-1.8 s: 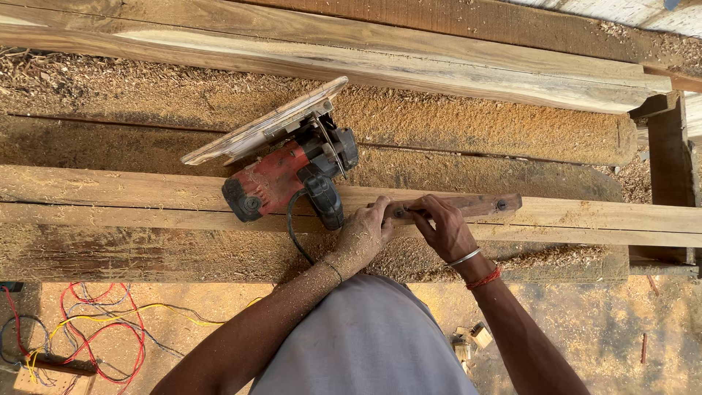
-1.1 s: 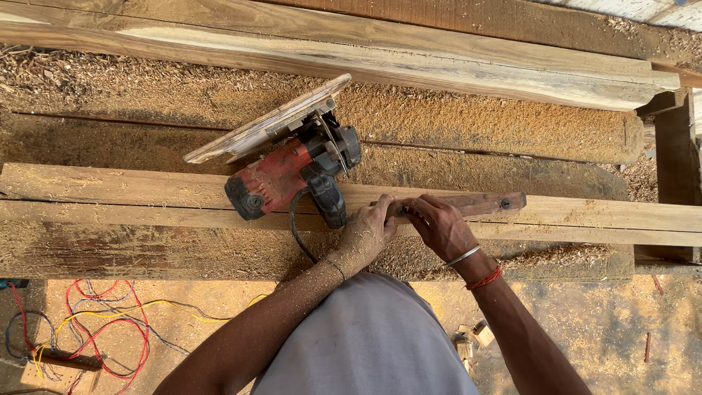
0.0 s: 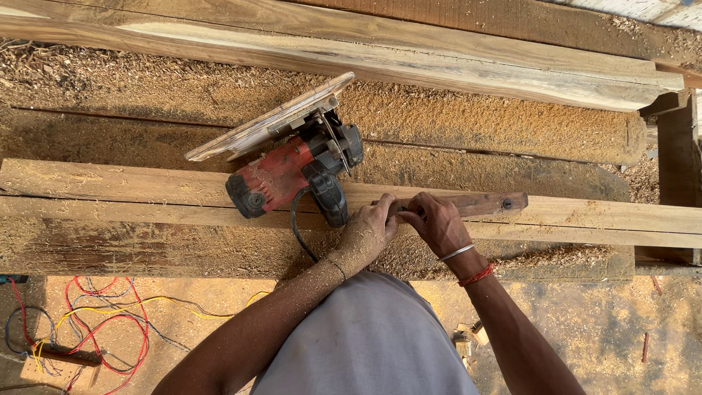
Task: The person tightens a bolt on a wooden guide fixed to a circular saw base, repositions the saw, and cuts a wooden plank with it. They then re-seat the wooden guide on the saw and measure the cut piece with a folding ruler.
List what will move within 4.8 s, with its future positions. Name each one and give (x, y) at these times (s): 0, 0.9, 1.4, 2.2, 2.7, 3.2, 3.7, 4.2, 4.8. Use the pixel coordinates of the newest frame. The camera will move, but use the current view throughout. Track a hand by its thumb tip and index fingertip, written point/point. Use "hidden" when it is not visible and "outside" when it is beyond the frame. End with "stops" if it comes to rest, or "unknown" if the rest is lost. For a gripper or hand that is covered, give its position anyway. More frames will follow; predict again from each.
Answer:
right hand: (400, 215)/(412, 212) (418, 215)/(412, 196) (411, 215)/(409, 211) (414, 208)/(419, 219) (418, 208)/(424, 224) (420, 202)/(428, 218) (419, 206)/(425, 223) (420, 204)/(424, 222) (422, 207)/(420, 211)

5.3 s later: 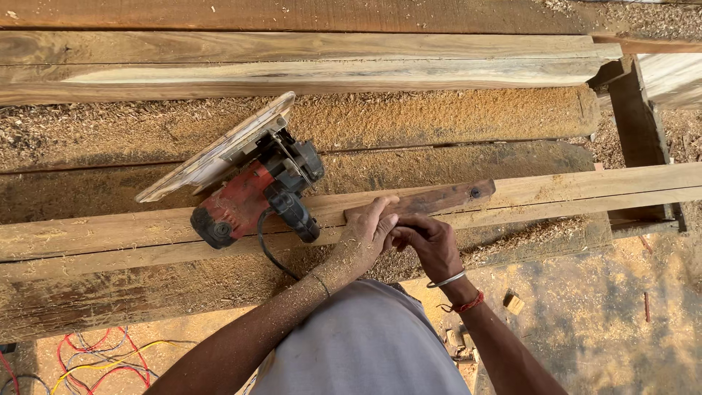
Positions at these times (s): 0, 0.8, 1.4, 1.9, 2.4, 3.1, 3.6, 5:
left hand: (394, 219)/(396, 203) (405, 217)/(400, 213) (414, 213)/(415, 201) (412, 218)/(407, 213) (409, 217)/(408, 207) (402, 217)/(397, 209) (407, 221)/(405, 214) (409, 216)/(407, 206)
right hand: (396, 229)/(391, 221) (426, 214)/(417, 201) (413, 221)/(409, 205) (407, 228)/(402, 225) (409, 226)/(404, 212) (407, 226)/(403, 214) (408, 228)/(404, 215) (410, 225)/(406, 208)

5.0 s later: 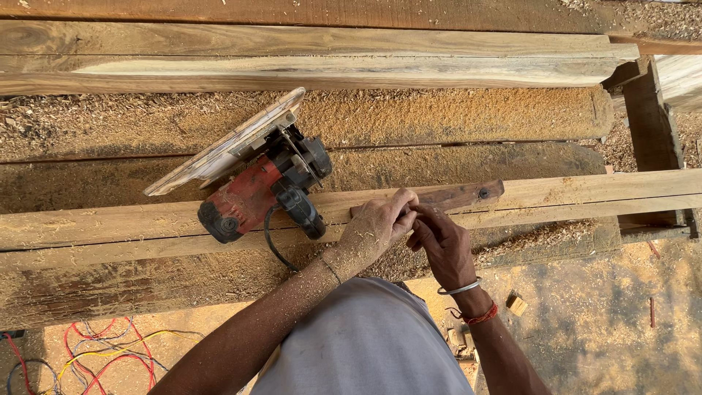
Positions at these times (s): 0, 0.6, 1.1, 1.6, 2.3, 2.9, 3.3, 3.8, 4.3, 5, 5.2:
left hand: (415, 215)/(413, 204) (405, 209)/(403, 199) (425, 221)/(425, 209) (415, 228)/(413, 219) (413, 220)/(410, 212) (413, 205)/(409, 200) (419, 226)/(397, 189) (397, 229)/(399, 200) stops
right hand: (415, 224)/(412, 207) (413, 226)/(410, 209) (419, 226)/(412, 226) (413, 236)/(415, 232) (416, 228)/(411, 213) (412, 223)/(410, 211) (486, 202)/(483, 207) (493, 191)/(492, 185) (488, 191)/(481, 190) (486, 193)/(489, 191) (488, 195)/(489, 191)

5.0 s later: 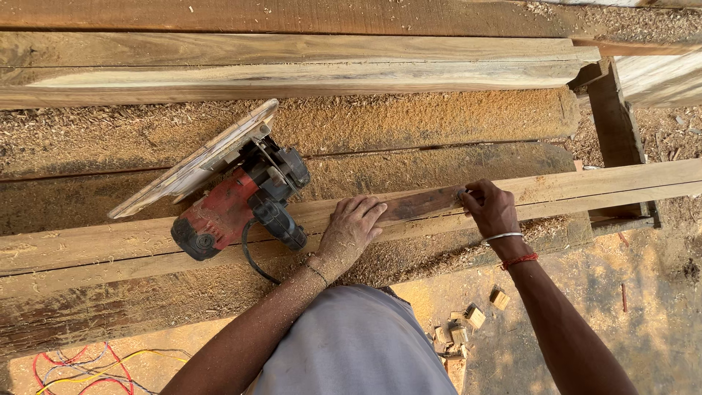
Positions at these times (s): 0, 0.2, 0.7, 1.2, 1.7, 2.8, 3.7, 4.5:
right hand: (466, 193)/(468, 191) (467, 195)/(468, 191) (463, 186)/(466, 201) (477, 184)/(475, 195) (475, 190)/(474, 206) (479, 187)/(481, 195) (472, 196)/(482, 204) (475, 194)/(482, 209)

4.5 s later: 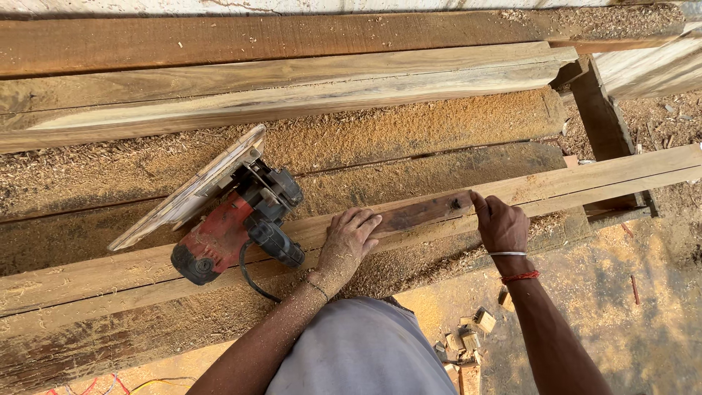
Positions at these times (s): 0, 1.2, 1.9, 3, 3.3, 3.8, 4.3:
small dark metal bolt: (455, 203) (454, 201) (455, 201) (455, 206) (456, 208) (448, 206) (440, 205)
left hand: (378, 243)/(378, 215) (375, 240)/(375, 212) (376, 241)/(376, 214) (376, 243)/(377, 216) (374, 243)/(375, 216) (368, 242)/(369, 214) (361, 240)/(363, 213)
right hand: (470, 198)/(479, 211) (456, 202)/(456, 194) (466, 198)/(459, 193) (467, 203)/(459, 209) (470, 206)/(456, 206) (462, 201)/(450, 199) (441, 202)/(441, 200)

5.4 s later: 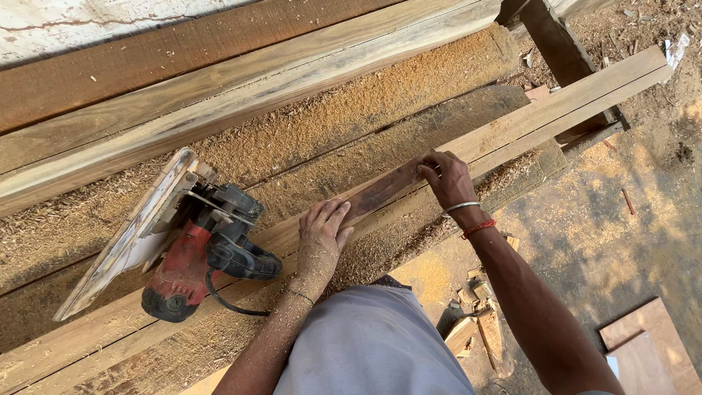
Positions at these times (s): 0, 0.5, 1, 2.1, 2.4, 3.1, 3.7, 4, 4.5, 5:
right hand: (423, 165)/(425, 161) (422, 165)/(417, 168) (428, 157)/(424, 155) (438, 161)/(425, 170) (440, 161)/(429, 174) (433, 162)/(423, 174) (443, 158)/(429, 163) (437, 159)/(428, 164) (433, 158)/(431, 158) (431, 160)/(428, 158)

